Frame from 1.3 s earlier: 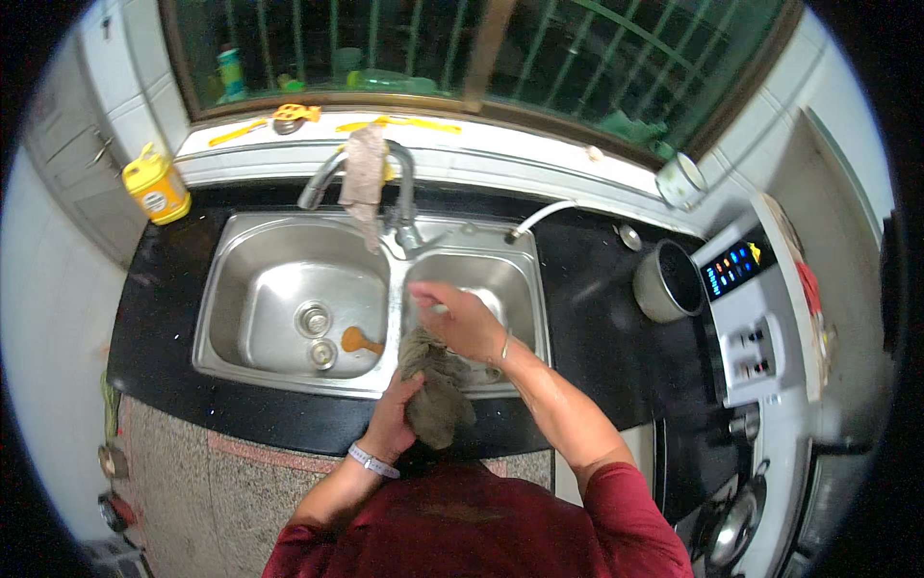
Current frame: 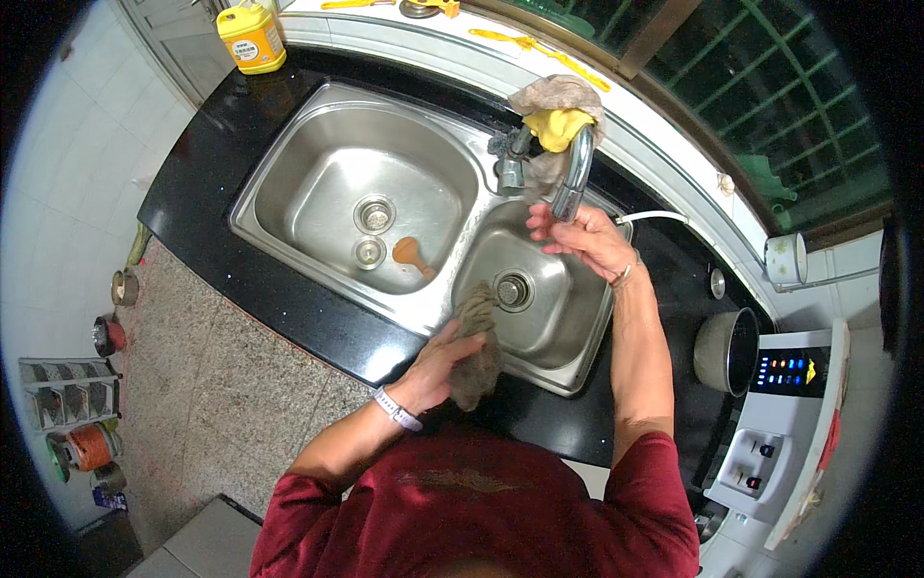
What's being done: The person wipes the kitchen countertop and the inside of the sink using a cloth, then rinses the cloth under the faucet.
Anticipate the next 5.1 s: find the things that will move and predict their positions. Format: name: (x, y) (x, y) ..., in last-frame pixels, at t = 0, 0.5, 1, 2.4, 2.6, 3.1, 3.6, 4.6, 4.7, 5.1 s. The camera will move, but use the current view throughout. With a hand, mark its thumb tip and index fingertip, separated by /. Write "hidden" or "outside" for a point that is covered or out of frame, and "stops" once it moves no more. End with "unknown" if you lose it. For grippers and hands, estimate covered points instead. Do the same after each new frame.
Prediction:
grey-brown cleaning cloth: (474, 351) (472, 350) (503, 322) (510, 345) (508, 344) (506, 340) (526, 315) (221, 279) (191, 276) (147, 275)
chrome gooseneck faucet: (580, 156) (556, 150) (595, 119) stops
small thin food scrap: hidden hidden hidden hidden hidden (353, 182) (254, 265) hidden hidden hidden
left hand: (480, 338)/(486, 318) (472, 337)/(476, 317) (517, 296)/(516, 277) (382, 230)/(379, 227) (380, 230)/(377, 226) (347, 189)/(349, 190) (255, 285)/(260, 281) (181, 448)/(183, 446) (173, 446)/(175, 444) (161, 448)/(162, 447)
right hand: (551, 227)/(538, 205) (543, 193)/(539, 188) (524, 270)/(494, 275) (531, 334)/(531, 331) (532, 331)/(532, 329) (532, 326)/(526, 320) (546, 280)/(550, 274) (201, 234)/(209, 232) (171, 238)/(177, 236) (131, 250)/(138, 244)

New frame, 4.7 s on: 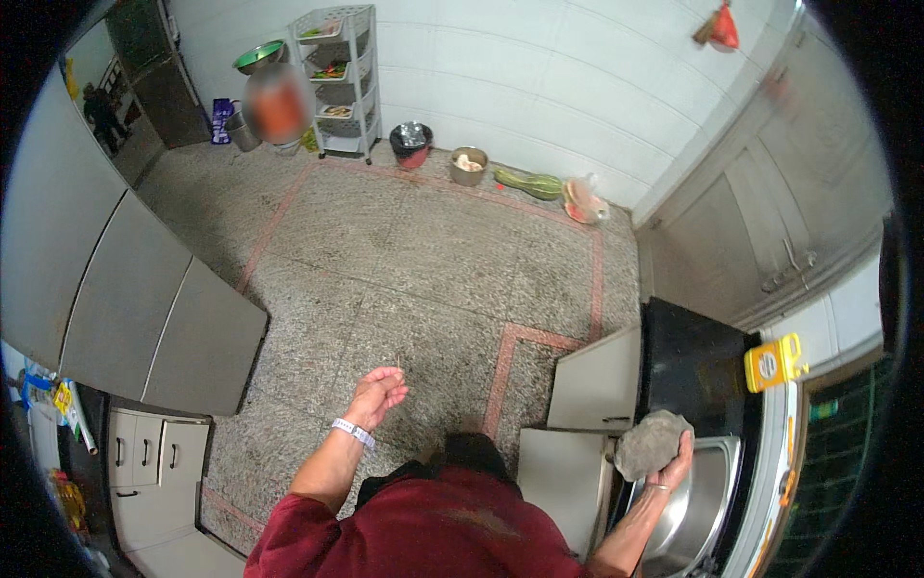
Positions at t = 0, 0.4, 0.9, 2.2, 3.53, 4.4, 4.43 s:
grey-brown cleaning cloth: (650, 445) (597, 320) (562, 237) (516, 207) outside outside outside
left hand: (397, 376)/(398, 373) (362, 320)/(361, 318) (390, 210)/(388, 211) (353, 263)/(351, 267) (511, 535)/(510, 529) outside outside
right hand: (689, 432)/(681, 422) (624, 296)/(621, 295) (583, 213)/(582, 219) (540, 192)/(540, 203) outside outside outside

